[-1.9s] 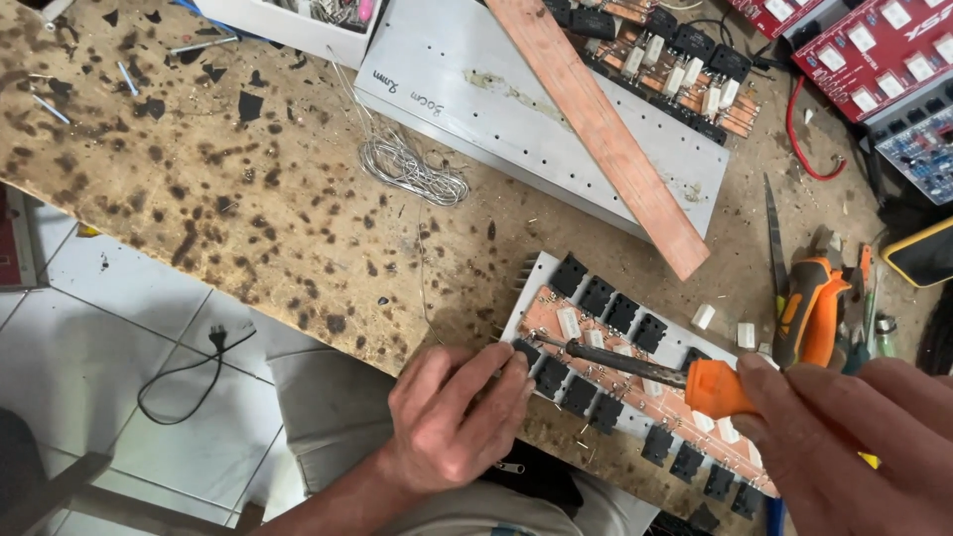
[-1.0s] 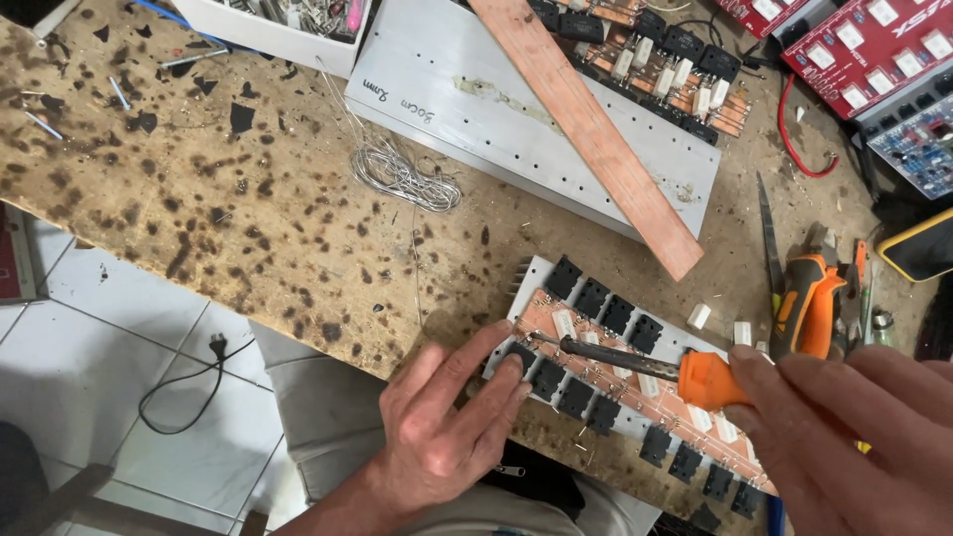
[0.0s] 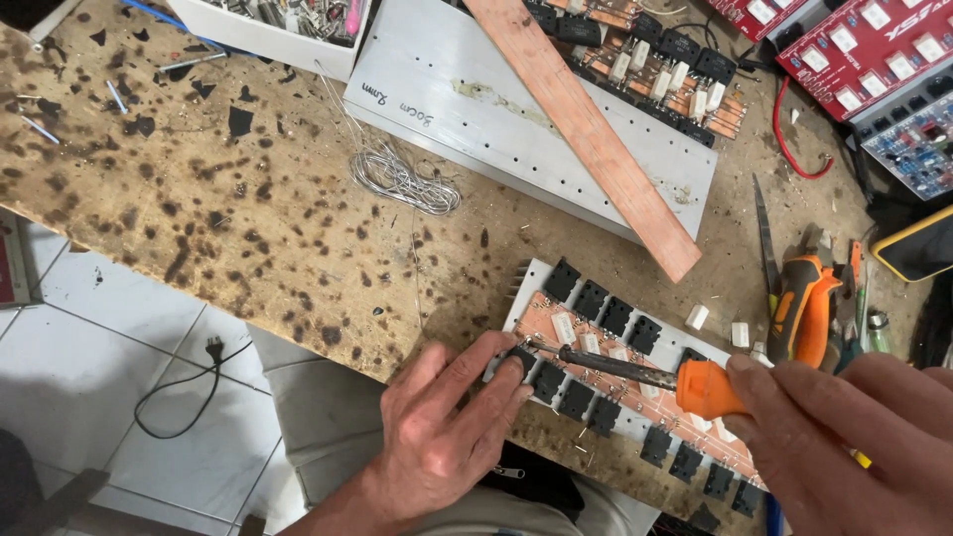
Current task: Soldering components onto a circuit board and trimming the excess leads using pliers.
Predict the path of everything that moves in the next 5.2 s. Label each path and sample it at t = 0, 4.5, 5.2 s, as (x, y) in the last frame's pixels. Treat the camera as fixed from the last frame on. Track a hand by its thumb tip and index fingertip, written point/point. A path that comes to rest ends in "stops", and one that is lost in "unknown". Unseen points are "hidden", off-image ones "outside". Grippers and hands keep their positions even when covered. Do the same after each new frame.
left hand: (527, 378)/(513, 364) (558, 408)/(554, 379) (533, 375)/(533, 344)

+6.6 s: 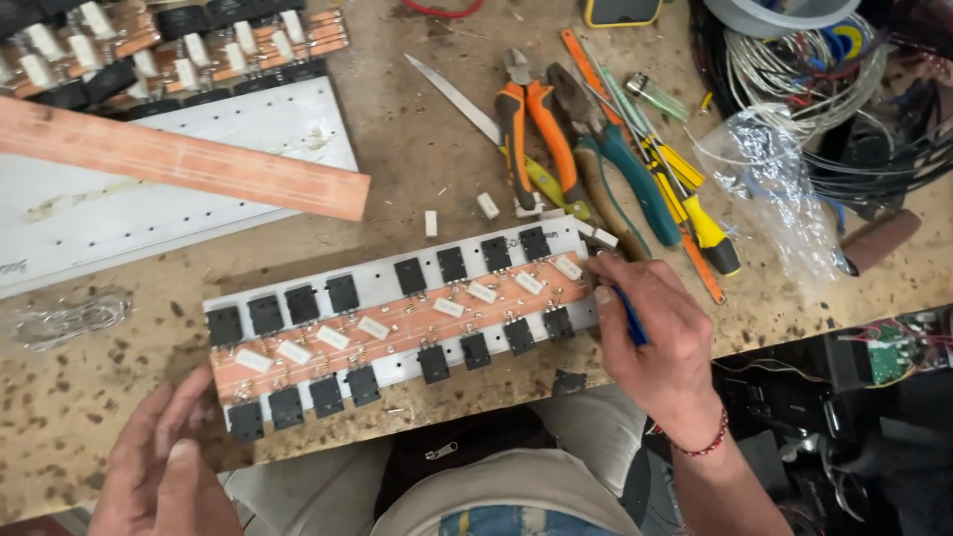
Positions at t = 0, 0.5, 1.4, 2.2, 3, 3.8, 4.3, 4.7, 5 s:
left hand: (188, 451)/(162, 392) (218, 442)/(192, 387) (248, 441)/(193, 376) (226, 417)/(201, 341) (268, 375)/(251, 317) (258, 384)/(246, 322) (262, 384)/(249, 321) stops
right hand: (605, 286)/(597, 258) (602, 301)/(597, 271) (611, 308)/(609, 275) (553, 305)/(540, 252) (484, 291)/(480, 282) (438, 317)/(418, 300) (435, 356)/(448, 316) (468, 358)/(472, 288) (462, 362)/(466, 290)

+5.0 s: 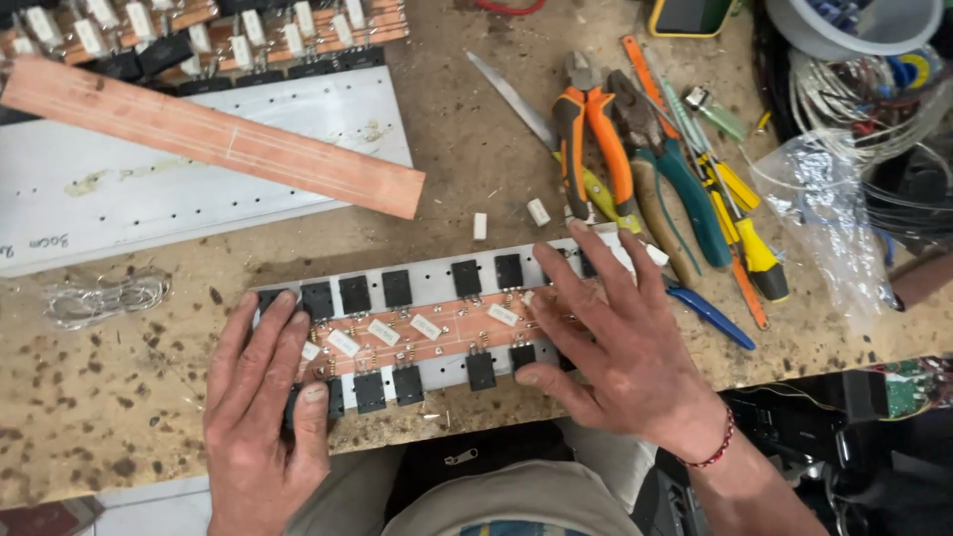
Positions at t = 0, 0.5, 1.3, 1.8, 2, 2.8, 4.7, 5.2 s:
left hand: (314, 385)/(304, 319) (323, 378)/(306, 315) (324, 375)/(307, 314) (313, 384)/(299, 318) (308, 385)/(295, 319) (302, 390)/(287, 322) (322, 429)/(318, 337) (372, 401)/(356, 322)
right hand: (518, 378)/(525, 303) (579, 360)/(584, 293) (613, 366)/(620, 279) (470, 455)/(450, 323) (416, 438)/(384, 322) (367, 448)/(321, 333) unknown

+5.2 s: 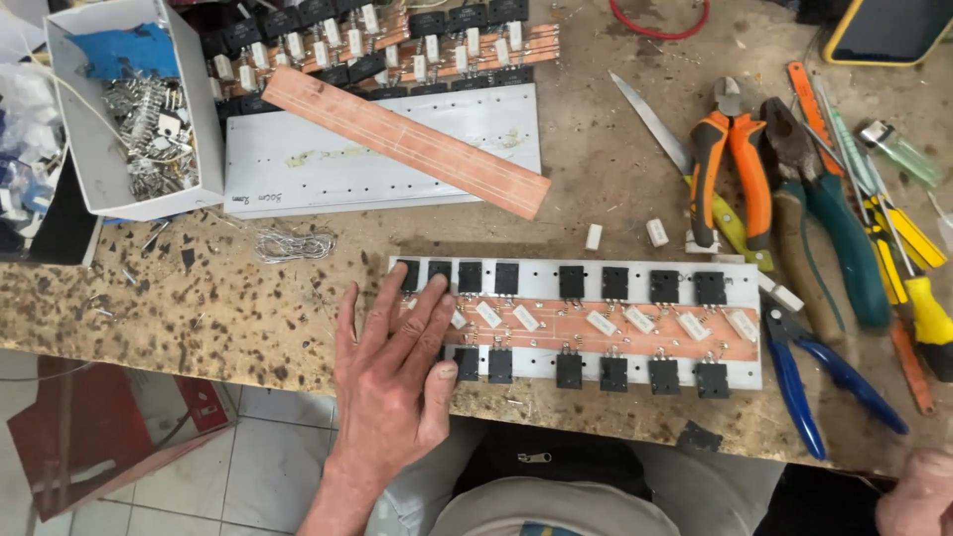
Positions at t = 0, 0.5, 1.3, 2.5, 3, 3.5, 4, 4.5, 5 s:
blue-handled flush cutters: (809, 360) (809, 360) (805, 359) (728, 382) (708, 373) (701, 365) (856, 425) (777, 466) (728, 463)
left hand: (456, 362)/(456, 296) (516, 367)/(521, 304) (612, 389)/(611, 323) (658, 448)/(670, 411) (651, 444)/(667, 404) (655, 453)/(669, 408) (661, 468)/(675, 427) (679, 515)/(701, 493) (458, 392)/(452, 364)

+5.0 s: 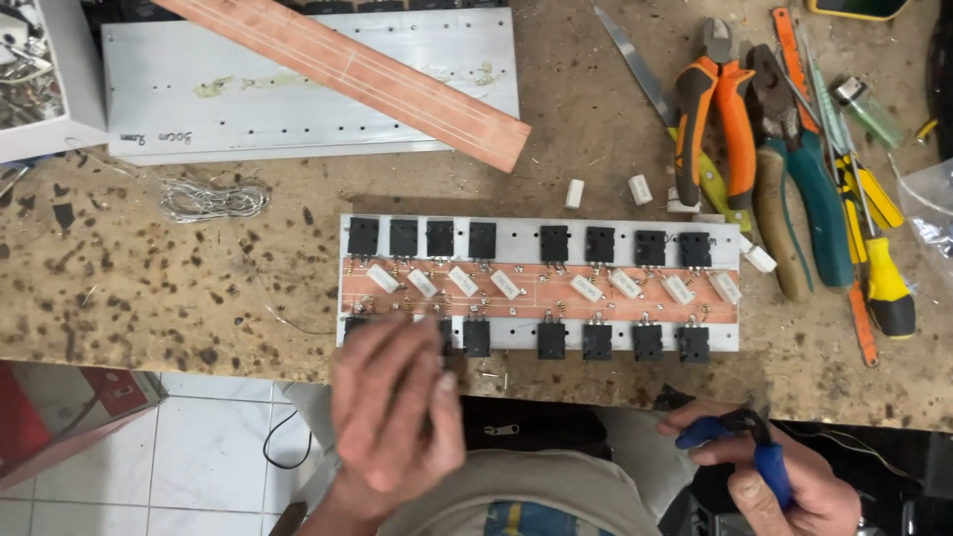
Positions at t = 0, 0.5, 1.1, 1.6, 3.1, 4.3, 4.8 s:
blue-handled flush cutters: (742, 439) (751, 406) (761, 406) (884, 418) (801, 355) stops
left hand: (447, 377)/(437, 345) (408, 350)/(372, 301) (540, 400)/(543, 370) (565, 379)/(574, 370) (517, 376)/(519, 351) (432, 378)/(441, 366) (281, 324)/(318, 300)
right hand: (734, 463)/(696, 455) (739, 423)/(706, 422) (763, 427)/(714, 423) (854, 406)/(854, 391) unknown

